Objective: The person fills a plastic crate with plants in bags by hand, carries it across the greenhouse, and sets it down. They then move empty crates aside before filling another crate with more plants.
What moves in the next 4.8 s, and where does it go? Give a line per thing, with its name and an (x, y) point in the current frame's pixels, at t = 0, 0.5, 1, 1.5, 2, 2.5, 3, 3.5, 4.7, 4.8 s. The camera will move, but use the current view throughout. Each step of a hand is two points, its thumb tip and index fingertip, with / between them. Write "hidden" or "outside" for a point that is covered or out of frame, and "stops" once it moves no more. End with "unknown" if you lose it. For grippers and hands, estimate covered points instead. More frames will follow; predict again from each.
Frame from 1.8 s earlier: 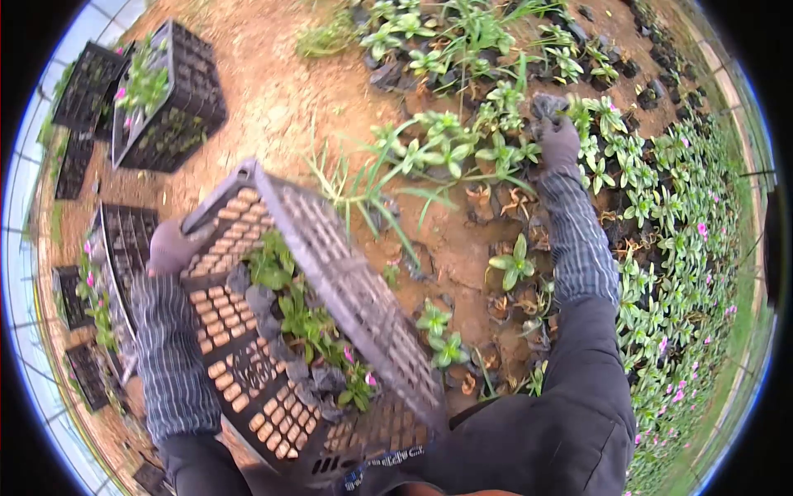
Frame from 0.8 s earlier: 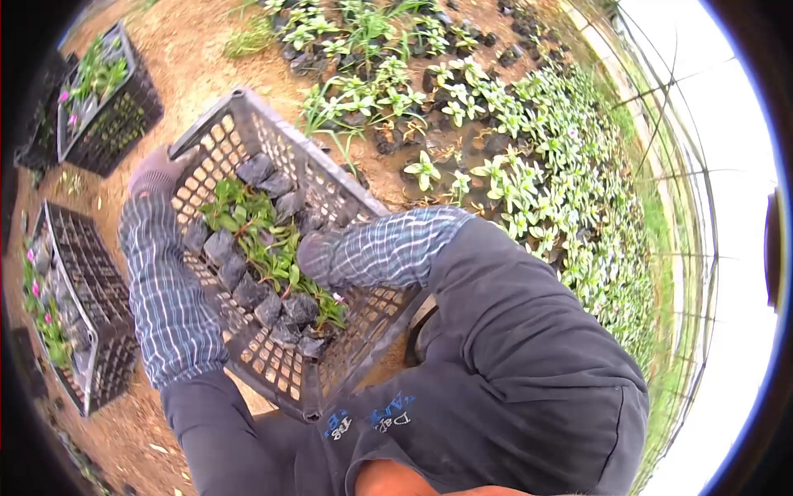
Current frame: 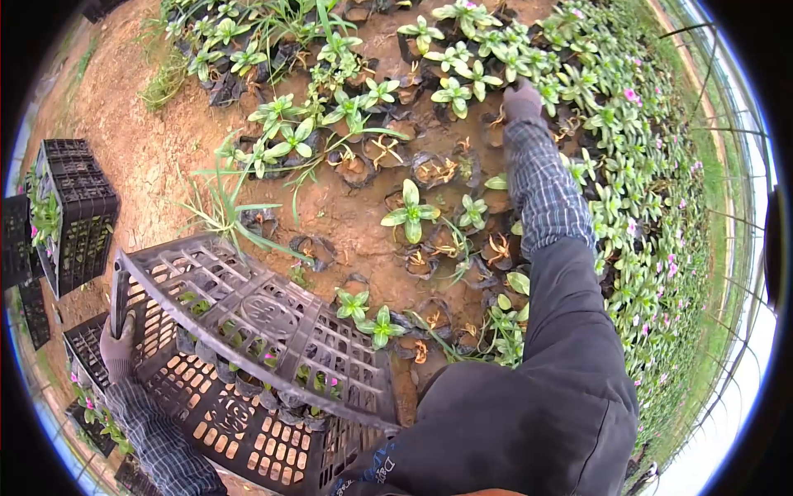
black plastic crate: (254, 360) (253, 361) (260, 365) (265, 380) (271, 397) (265, 371) (257, 364) (270, 376) (257, 365) (254, 365)
leafy seedlings in black bags: (520, 68) (520, 68) (413, 98) (348, 268) (320, 354) hidden hidden hidden hidden hidden
leafy seedlings in black bags: hidden hidden hidden hidden hidden (455, 416) (515, 197) (527, 178) hidden hidden
right hand: (507, 85)/(515, 80) (514, 75)/(526, 83) (427, 100)/(425, 98) unknown

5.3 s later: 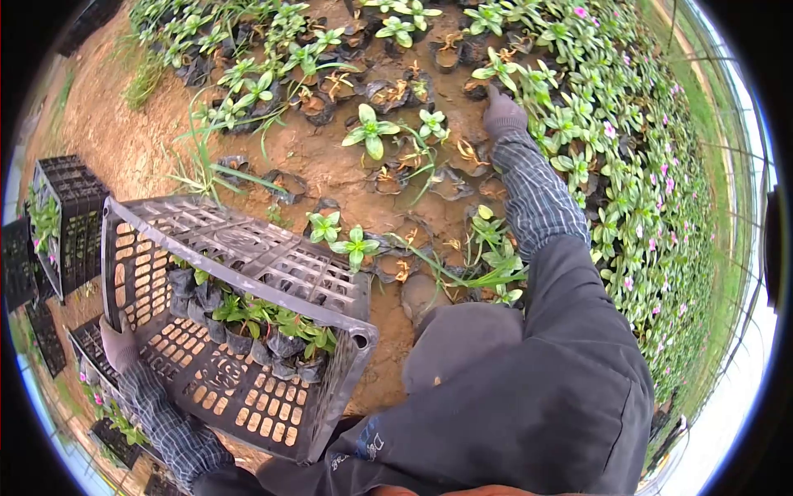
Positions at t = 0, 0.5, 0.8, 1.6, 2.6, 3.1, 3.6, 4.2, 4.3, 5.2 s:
black plastic crate: (235, 322) (246, 311) (251, 324) (228, 320) (248, 323) (259, 325) (270, 327) (243, 317) (237, 321) (237, 324)
leafy seedlings in black bags: (498, 74) (463, 81) (134, 243) (239, 342) hidden hidden hidden hidden hidden hidden
leafy seedlings in black bags: hidden hidden hidden (512, 202) (516, 142) (396, 235) (273, 334) hidden hidden hidden
leafy seedlings in black bags: hidden hidden hidden hidden hidden hidden hidden (559, 234) (559, 234) (537, 218)
right hand: (491, 109)/(491, 93) (442, 83)/(452, 76) (166, 181)/(172, 173) (217, 333)/(215, 326) (490, 145)/(500, 145) unknown

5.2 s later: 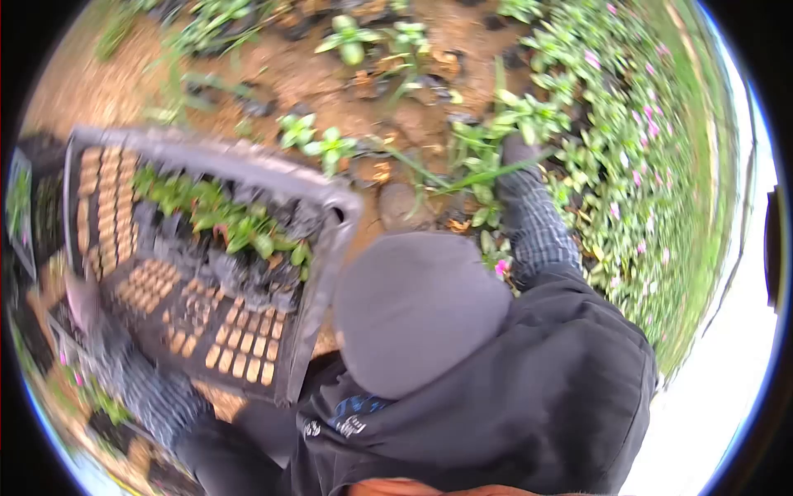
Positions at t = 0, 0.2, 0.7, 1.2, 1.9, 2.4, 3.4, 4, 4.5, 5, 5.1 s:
black plastic crate: (207, 258) (245, 245) hidden hidden (193, 252) (214, 259) hidden (199, 253) (190, 256) (204, 253) (209, 247)
leafy seedlings in black bags: (523, 122) (505, 105) hidden hidden hidden hidden hidden hidden hidden hidden hidden
leafy seedlings in black bags: hidden hidden hidden hidden (554, 84) (526, 53) hidden hidden hidden hidden hidden
leafy seedlings in black bags: hidden hidden hidden hidden (517, 7) (517, 7) (517, 7) (517, 7) (509, 17) (522, 45) (515, 43)
right hand: (501, 127)/(513, 122) (512, 109)/(522, 104) unknown

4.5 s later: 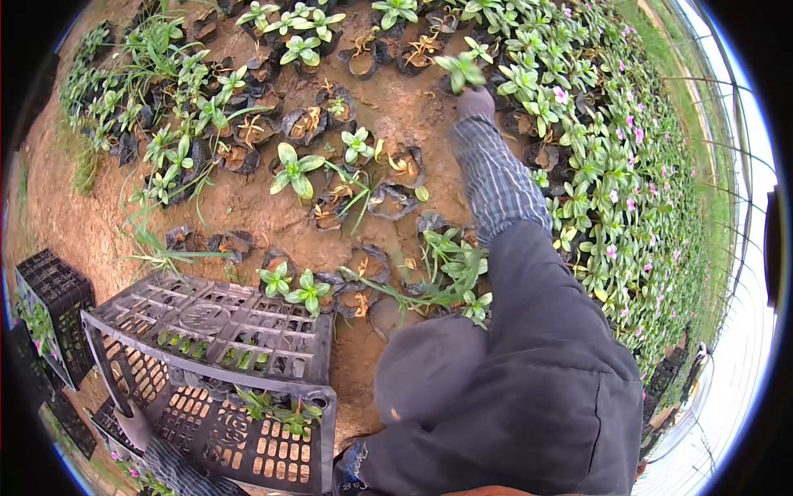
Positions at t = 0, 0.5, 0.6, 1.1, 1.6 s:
black plastic crate: (217, 378) (229, 376) (232, 373) (254, 372) (231, 379)
leafy seedlings in black bags: (461, 73) (483, 99) (474, 98) (153, 419) hidden
right hand: (462, 84)/(464, 87) (484, 91)/(489, 96) (467, 93)/(473, 94) (142, 395)/(120, 368) (187, 414)/(185, 402)

